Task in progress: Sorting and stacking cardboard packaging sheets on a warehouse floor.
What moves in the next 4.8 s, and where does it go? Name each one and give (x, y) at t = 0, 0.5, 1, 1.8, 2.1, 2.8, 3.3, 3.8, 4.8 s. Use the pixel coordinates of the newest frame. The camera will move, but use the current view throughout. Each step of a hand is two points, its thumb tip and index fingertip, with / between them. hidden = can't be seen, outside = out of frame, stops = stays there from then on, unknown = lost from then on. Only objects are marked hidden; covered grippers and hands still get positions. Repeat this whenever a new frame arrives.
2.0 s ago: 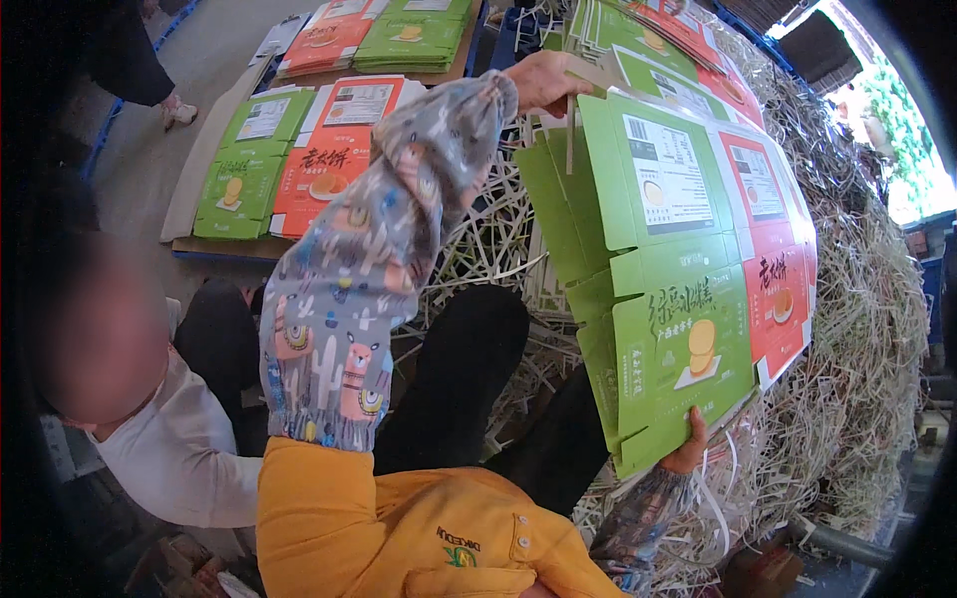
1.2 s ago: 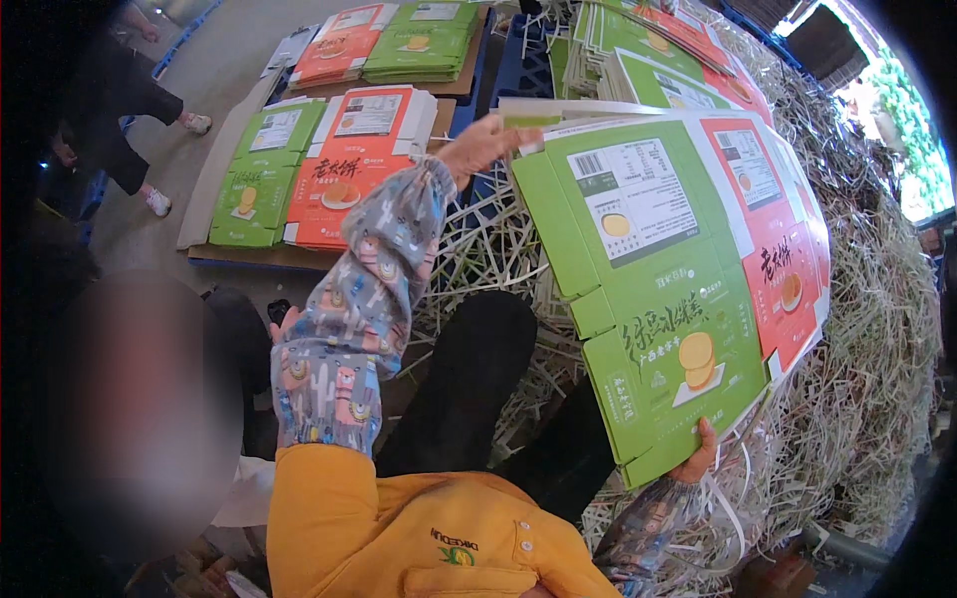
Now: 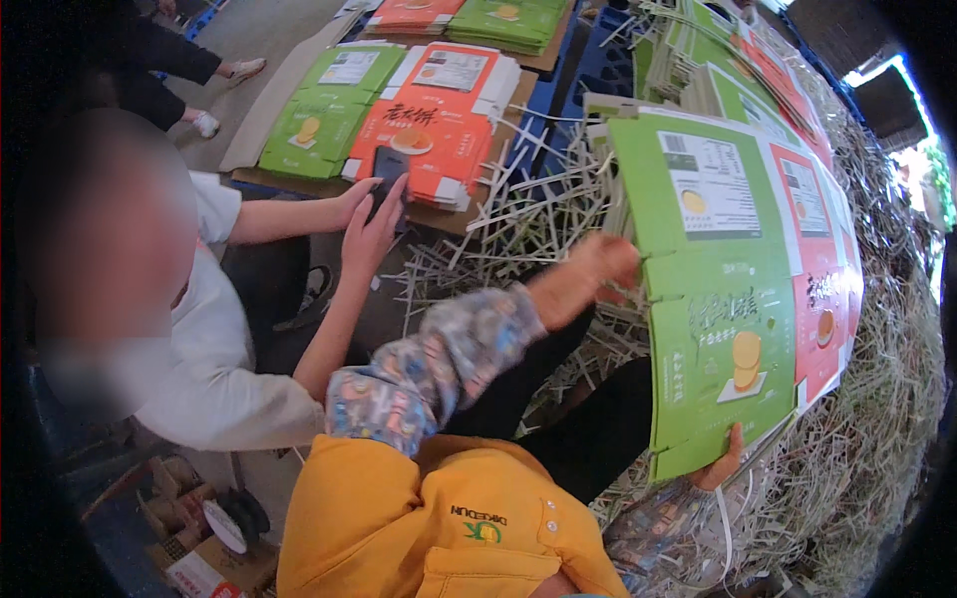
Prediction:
green printed cardboard sheets: (715, 284) (710, 258) (715, 249) (720, 254) (724, 259) (708, 255) (704, 253) (728, 241) (665, 227)
red printed cardboard sheets: (816, 272) (825, 285) (825, 274) (822, 274) (829, 298) (809, 292) (813, 285) (847, 295) (813, 285)
left hand: (630, 251)/(635, 259) (687, 325)/(689, 302) (702, 337)/(703, 320) (685, 371)/(691, 340) (688, 379)/(696, 359) (619, 322)/(623, 296) (625, 315)/(626, 292) (652, 333)/(656, 313) (553, 278)/(566, 245)
right hand: (737, 424)/(720, 403) (722, 401)/(707, 383) (733, 392)/(723, 373) (739, 403)/(728, 386) (731, 421)/(725, 403) (800, 421)/(788, 392) (813, 394)/(807, 381) (814, 404)/(829, 398) (820, 396)/(818, 384)

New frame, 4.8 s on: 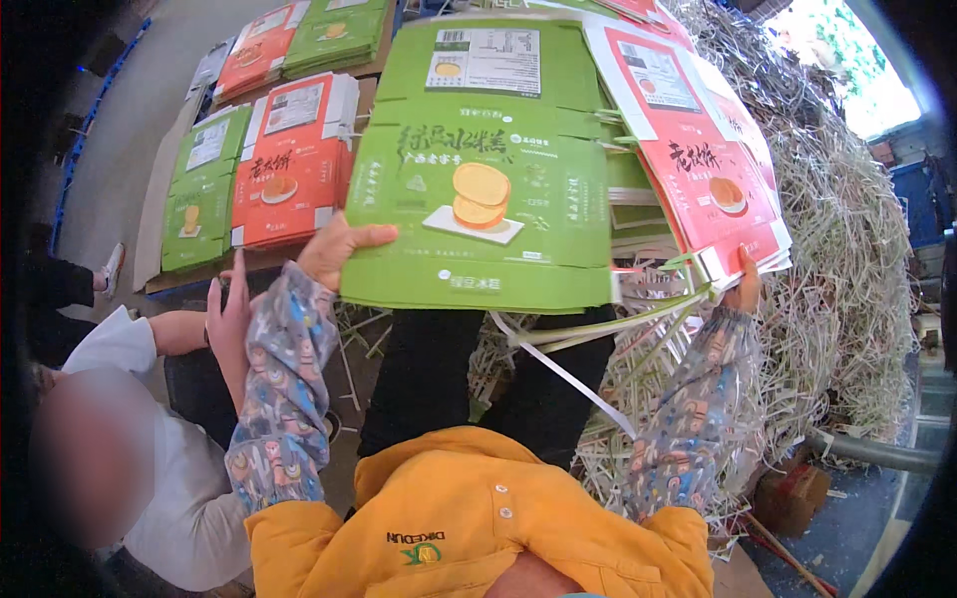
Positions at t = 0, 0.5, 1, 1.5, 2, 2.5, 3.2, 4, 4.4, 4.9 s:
green printed cardboard sheets: (478, 152) (477, 180) (457, 214) (461, 213) (414, 257) (401, 290) (416, 318) (411, 318) (418, 321) (447, 302)
red printed cardboard sheets: (691, 152) (675, 145) (678, 147) (670, 131) (668, 127) (662, 132) (676, 164) stops
left hand: (393, 234)/(404, 206) (394, 273)/(402, 249) (376, 315)/(381, 288) (369, 302)/(384, 285) (329, 359)/(336, 322) (301, 368)/(313, 333) (331, 386)/(330, 356) (338, 387)/(336, 360) (336, 386)/(344, 361) (395, 387)/(412, 368)
right hand: (745, 247)/(739, 239) (728, 237)/(724, 230) (743, 230)/(747, 231) (599, 113)/(611, 80) (566, 88)/(570, 66) (586, 119)/(590, 92) (561, 312)/(549, 313) (587, 282)/(590, 287) (640, 306)/(665, 286) (513, 319)/(507, 290)

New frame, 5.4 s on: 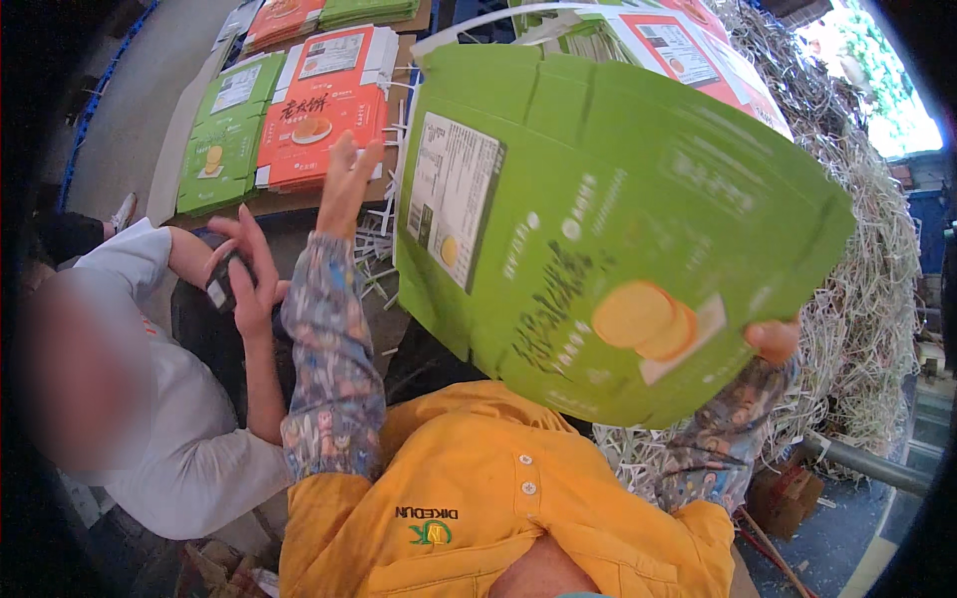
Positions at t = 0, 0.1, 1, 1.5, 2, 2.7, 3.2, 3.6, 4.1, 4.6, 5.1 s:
green printed cardboard sheets: (598, 239) (615, 238) (559, 248) (581, 220) (560, 199) (488, 20) (363, 24) (336, 36) (279, 29) (143, 79) (227, 138)
left hand: (383, 147)/(383, 137) (400, 143)/(406, 135) (423, 183)/(422, 150) (426, 170)/(425, 138) (430, 162)/(423, 130) (473, 171)/(490, 151) (364, 100)/(345, 79) (385, 76)/(345, 63) (269, 46)/(250, 36) (154, 88)/(147, 82) (218, 199)/(216, 199)
right hand: (754, 299)/(742, 249) (761, 343)/(759, 290) (752, 324)/(753, 302) (811, 329)/(849, 314) (724, 290)/(737, 277) outside outside outside outside (477, 131)/(471, 144) (534, 181)/(529, 190)

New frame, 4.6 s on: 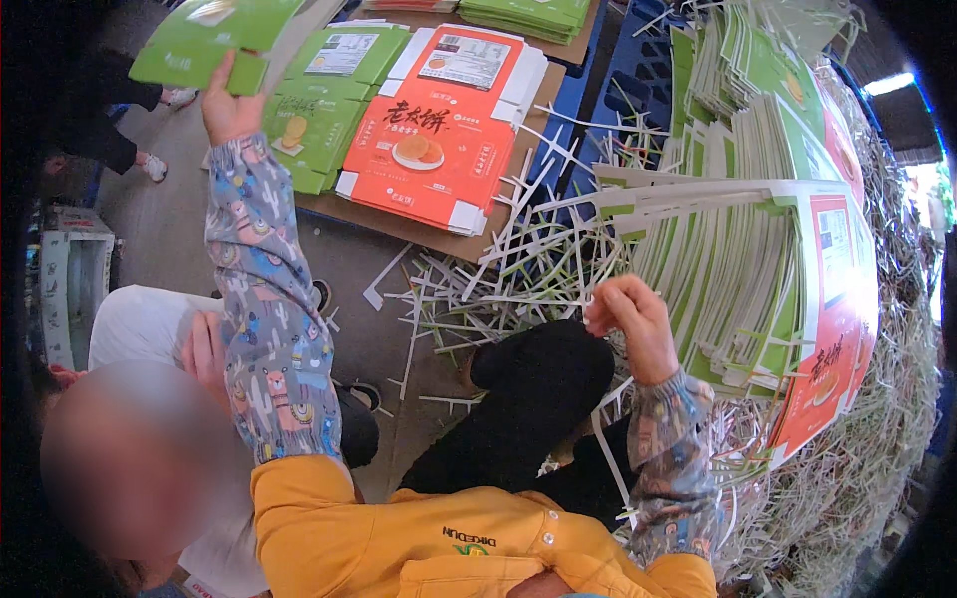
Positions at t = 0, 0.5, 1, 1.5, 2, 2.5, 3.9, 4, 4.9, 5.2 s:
green printed cardboard sheets: (224, 30) (323, 105) (321, 101) (307, 96) (326, 97) stops
red printed cardboard sheets: (831, 332) (831, 332) (831, 332) (831, 332) (831, 332) (811, 318) (740, 341) (740, 344) (747, 347) (757, 345)
left hand: (232, 58)/(225, 45) (298, 172)/(295, 169) (302, 169)/(282, 187) (301, 170)/(300, 179) (374, 201)/(354, 189) (534, 296)/(537, 278) (670, 403)/(670, 397) (671, 402)/(670, 396) (673, 399)/(661, 367) (694, 392)/(689, 370)
right hand: (614, 289)/(602, 296) (641, 339)/(632, 342) (637, 354)/(630, 355) (633, 373)/(626, 372) (801, 483)/(803, 477) (791, 442)/(784, 428) (733, 468)/(735, 463) (730, 469)/(733, 464) (736, 473)/(743, 461) (743, 481)/(752, 468)

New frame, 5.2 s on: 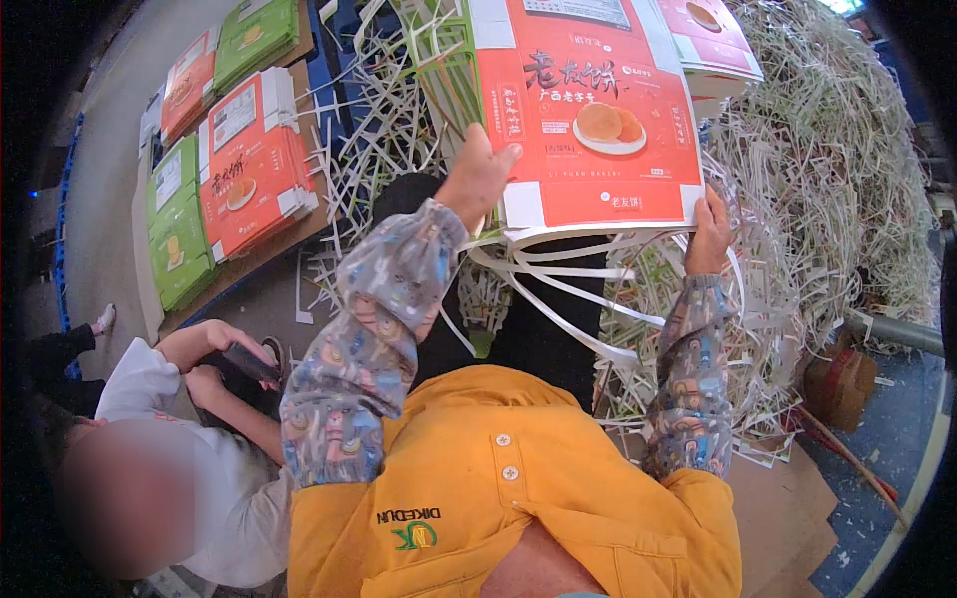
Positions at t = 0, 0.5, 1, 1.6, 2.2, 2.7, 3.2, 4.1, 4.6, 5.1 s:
red printed cardboard sheets: (586, 82) (588, 83) (598, 82) (577, 77) (581, 79) (581, 72) (556, 51) (577, 57) (576, 62) (569, 71)
left hand: (512, 145)/(499, 137) (548, 149)/(547, 136) (557, 142)/(554, 130) (573, 165)/(565, 142) (569, 161)/(564, 142) (567, 155)/(563, 136) (544, 125)/(540, 106) (574, 141)/(572, 122) (575, 146)/(571, 125) (570, 160)/(565, 139)
right hand: (703, 202)/(704, 186) (726, 189)/(722, 174) (741, 194)/(715, 169) (653, 201)/(641, 199) (659, 213)/(642, 230) (659, 212)/(645, 226) (678, 228)/(667, 233) (668, 191)/(660, 172) (661, 197)/(650, 177) (655, 193)/(651, 183)

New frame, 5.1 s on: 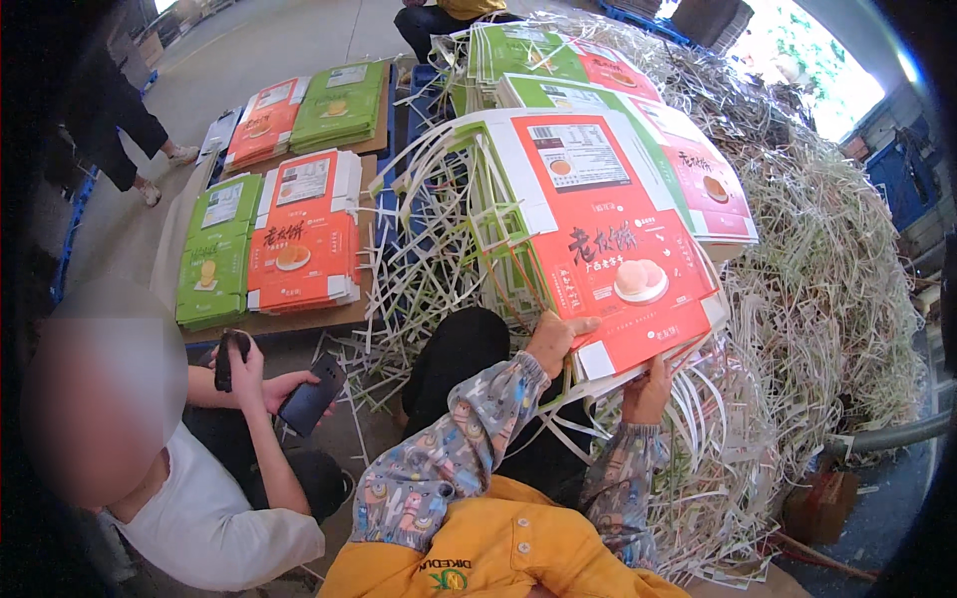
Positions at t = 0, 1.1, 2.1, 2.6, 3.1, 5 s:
red printed cardboard sheets: (606, 239) (613, 238) (606, 232) (608, 235) (603, 229) (618, 266)
left hand: (599, 322)/(597, 303) (601, 322)/(599, 310) (604, 323)/(601, 309) (600, 324)/(599, 312) (599, 313)/(600, 297) (582, 353)/(585, 333)
right hand: (659, 352)/(656, 343) (656, 351)/(650, 350) (649, 353)/(646, 356) (640, 356)/(639, 353) (666, 382)/(657, 377) (703, 361)/(686, 346)

